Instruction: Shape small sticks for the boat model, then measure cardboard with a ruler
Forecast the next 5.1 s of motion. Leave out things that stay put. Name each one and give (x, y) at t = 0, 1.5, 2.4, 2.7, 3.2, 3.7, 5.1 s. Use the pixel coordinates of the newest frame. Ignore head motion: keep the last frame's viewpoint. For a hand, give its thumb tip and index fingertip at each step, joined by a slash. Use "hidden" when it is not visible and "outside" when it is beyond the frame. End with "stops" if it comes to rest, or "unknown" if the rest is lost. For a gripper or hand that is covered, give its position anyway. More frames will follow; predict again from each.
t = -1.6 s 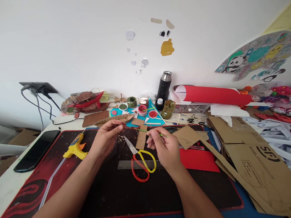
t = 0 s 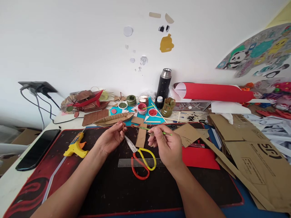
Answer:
right hand: (155, 127)/(148, 134) (150, 131)/(144, 139) (149, 131)/(143, 139) (148, 132)/(142, 139) (148, 133)/(142, 139) (148, 133)/(142, 139) (151, 130)/(144, 137)

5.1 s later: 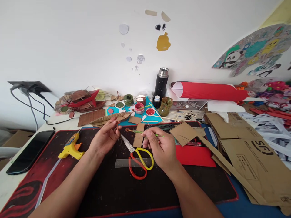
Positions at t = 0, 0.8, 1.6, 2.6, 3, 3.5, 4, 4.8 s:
green-handled paintbrush: (144, 133) (145, 131) (148, 130) (146, 132) (146, 129) (150, 129) stops
small painted wooden stick: (117, 125) (123, 122) (126, 124) (126, 125) (127, 125) (127, 124) (127, 123) (120, 104)
left hand: (119, 122)/(116, 118) (126, 126)/(122, 119) (130, 130)/(123, 115) (128, 127)/(124, 118) (130, 128)/(126, 120) stops
right hand: (148, 130)/(142, 137) (150, 129)/(144, 136) stops

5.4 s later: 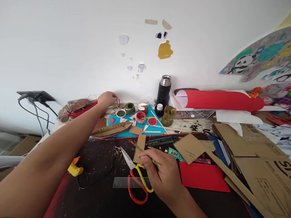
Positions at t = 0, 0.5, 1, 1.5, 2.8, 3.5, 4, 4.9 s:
green-handled paintbrush: (145, 154) (142, 154) (141, 156) (139, 157) (150, 148) (150, 149) (150, 146) (149, 147)
small painted wooden stick: (117, 103) (117, 104) (117, 105) (117, 104) (128, 125) (129, 127) (128, 127) (120, 110)
left hand: (118, 99)/(117, 100) (117, 100)/(116, 100) (116, 101)/(115, 101) (116, 99)/(114, 100) (126, 124)/(124, 124) (127, 126)/(126, 126) (126, 127)/(125, 127) (118, 110)/(117, 111)
right hand: (143, 155)/(138, 161) (138, 159)/(134, 163) (136, 159)/(135, 165) (133, 162)/(133, 167) (153, 153)/(143, 153) (153, 153)/(142, 154) (153, 150)/(144, 151) (148, 150)/(141, 151)

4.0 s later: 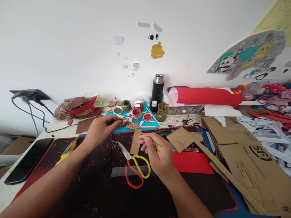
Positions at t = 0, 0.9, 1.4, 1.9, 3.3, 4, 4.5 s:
green-handled paintbrush: (144, 135) (143, 137) (140, 140) stops
small painted wooden stick: (125, 122) (116, 106) (113, 101) hidden hidden hidden hidden
left hand: (122, 121)/(122, 122) (114, 106)/(114, 108) (113, 98)/(113, 98) unknown
right hand: (146, 138)/(139, 140) (143, 138)/(136, 140) (138, 143)/(133, 145) (136, 144)/(132, 147) (136, 143)/(132, 146) (139, 142)/(133, 145) (144, 134)/(141, 140)

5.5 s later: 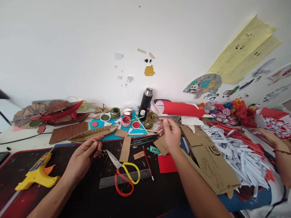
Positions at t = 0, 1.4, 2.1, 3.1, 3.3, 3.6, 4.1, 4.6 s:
green-handled paintbrush: (167, 122) (159, 119) (155, 114) (154, 117) stops
small rectangular cardboard piece: (139, 155) (139, 155) (139, 155) (139, 155) (139, 155) (139, 155) (138, 156) (131, 153)
left hand: (99, 140)/(103, 139) (104, 143)/(105, 143) (104, 143)/(105, 143) (98, 140)/(97, 146) (98, 140)/(94, 149) (92, 138)/(87, 156) (88, 137)/(86, 129) (96, 141)/(98, 135)
right hand: (165, 118)/(160, 120) (160, 123)/(157, 121) (161, 117)/(158, 117) (171, 124)/(165, 124) (171, 131)/(165, 132) (161, 135)/(154, 138) (137, 151)/(135, 151) (136, 158)/(135, 155)

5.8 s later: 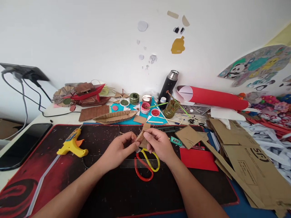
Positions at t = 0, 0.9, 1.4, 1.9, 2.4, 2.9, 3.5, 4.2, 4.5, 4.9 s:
small rectangular cardboard piece: (141, 137) (137, 138) (139, 136) (136, 136) (136, 135) (125, 126) (127, 128) (131, 132) stops
left hand: (142, 141)/(134, 145) (136, 136)/(130, 140) (136, 139)/(136, 139) (134, 135)/(133, 140) (138, 136)/(134, 141) (127, 127)/(124, 134) (128, 129)/(124, 137) (132, 132)/(128, 138) stops
right hand: (143, 131)/(142, 137) (140, 136)/(139, 141) (145, 131)/(145, 139) (138, 138)/(139, 147) (138, 141)/(141, 152) (168, 121)/(161, 127) (191, 109)/(182, 115) (191, 105)/(186, 114) (191, 107)/(185, 115) (187, 114)/(178, 117)

